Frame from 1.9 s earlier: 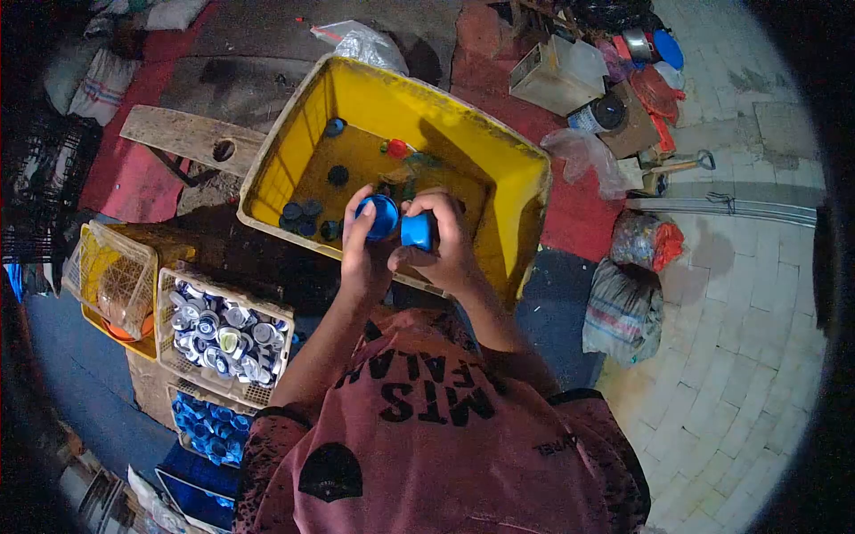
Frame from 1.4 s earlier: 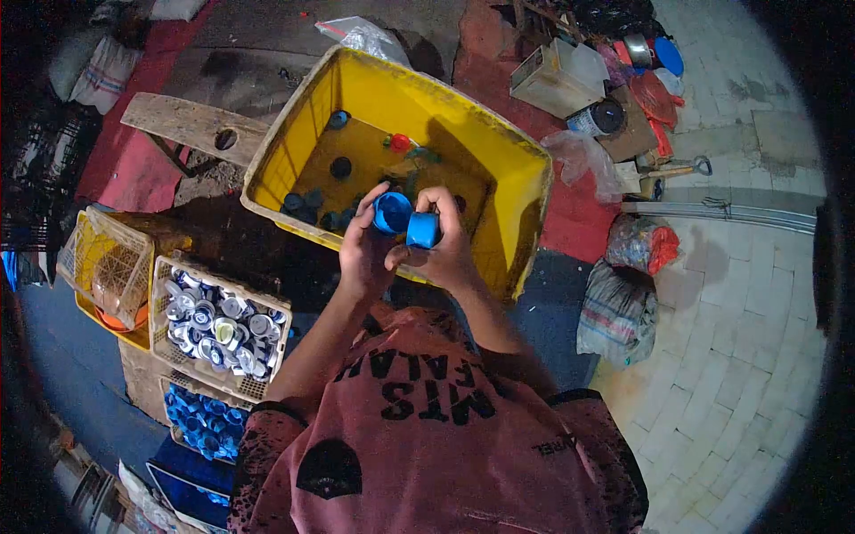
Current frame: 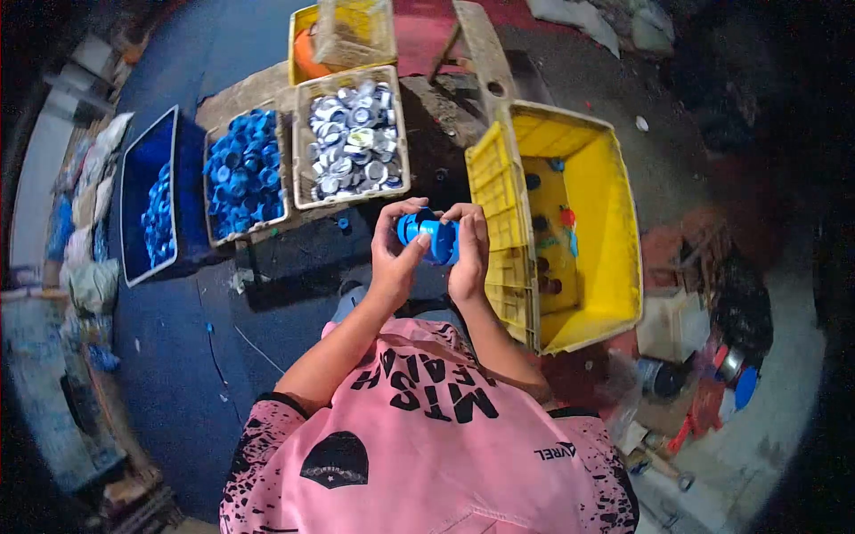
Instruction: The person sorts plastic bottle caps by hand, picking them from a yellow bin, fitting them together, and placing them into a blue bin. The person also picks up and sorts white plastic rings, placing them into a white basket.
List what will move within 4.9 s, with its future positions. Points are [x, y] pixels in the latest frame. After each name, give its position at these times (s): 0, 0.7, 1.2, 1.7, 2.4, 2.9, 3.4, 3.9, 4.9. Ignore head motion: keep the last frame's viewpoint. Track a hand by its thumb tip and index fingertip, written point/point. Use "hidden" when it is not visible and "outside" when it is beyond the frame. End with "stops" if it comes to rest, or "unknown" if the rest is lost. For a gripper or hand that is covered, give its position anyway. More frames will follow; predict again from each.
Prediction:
handful of blue bottle caps: [429, 236] [172, 271] [141, 247] [123, 213] [131, 171] hidden hidden hidden hidden
left hand: [428, 237]/[415, 209] [161, 280]/[165, 258] [141, 254]/[138, 252] [118, 213]/[119, 214] [120, 180]/[132, 178] [135, 216]/[142, 215] [173, 183]/[179, 182] [316, 182]/[323, 187] [522, 173]/[534, 164]
right hand: [469, 216]/[450, 218] [168, 269]/[180, 259] [135, 246]/[142, 235] [124, 201]/[130, 203] [130, 157]/[148, 161] [156, 196]/[161, 197] [242, 226]/[247, 224] [408, 332]/[413, 330] [549, 171]/[558, 163]

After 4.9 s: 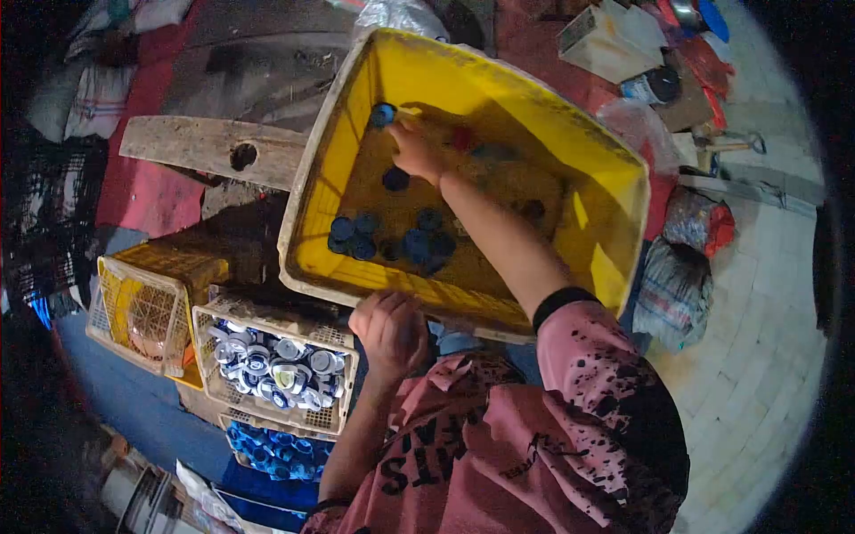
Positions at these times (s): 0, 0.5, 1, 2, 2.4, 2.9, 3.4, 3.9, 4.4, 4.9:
handful of blue bottle caps: [383, 115] [385, 123] [383, 173] [459, 283] [454, 296] [394, 322] [382, 352] [381, 349] [381, 332] [416, 302]
small cluster of blue bottle caps: [427, 243] [427, 243] [427, 243] [427, 243] [427, 243] [427, 243] [427, 243] [432, 241] [445, 235] [478, 229]
left hand: [417, 322]/[411, 304] [418, 299]/[416, 296] [418, 297]/[416, 296] [514, 319]/[445, 228] [445, 306]/[435, 240] [370, 335]/[370, 289] [364, 362]/[349, 319] [365, 356]/[348, 312] [366, 336]/[348, 297] [446, 296]/[398, 254]
right hand: [393, 151]/[386, 127] [391, 134]/[387, 114] [373, 193]/[386, 163] [480, 265]/[463, 262] [491, 322]/[496, 269] [428, 380]/[447, 312] [426, 227]/[436, 193] [421, 233]/[432, 206] [436, 229]/[438, 202] [499, 245]/[469, 208]

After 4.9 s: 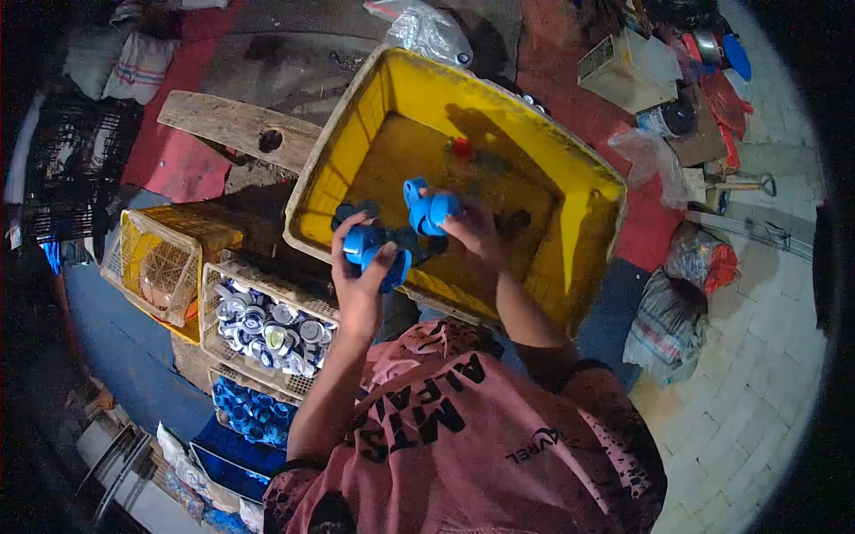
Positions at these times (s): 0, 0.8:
handful of blue bottle caps: [375, 256] [331, 320]
small cluster of blue bottle caps: [430, 208] [333, 299]
left hand: [393, 250]/[366, 217] [353, 312]/[318, 288]
right hand: [445, 222]/[430, 195] [376, 285]/[336, 253]

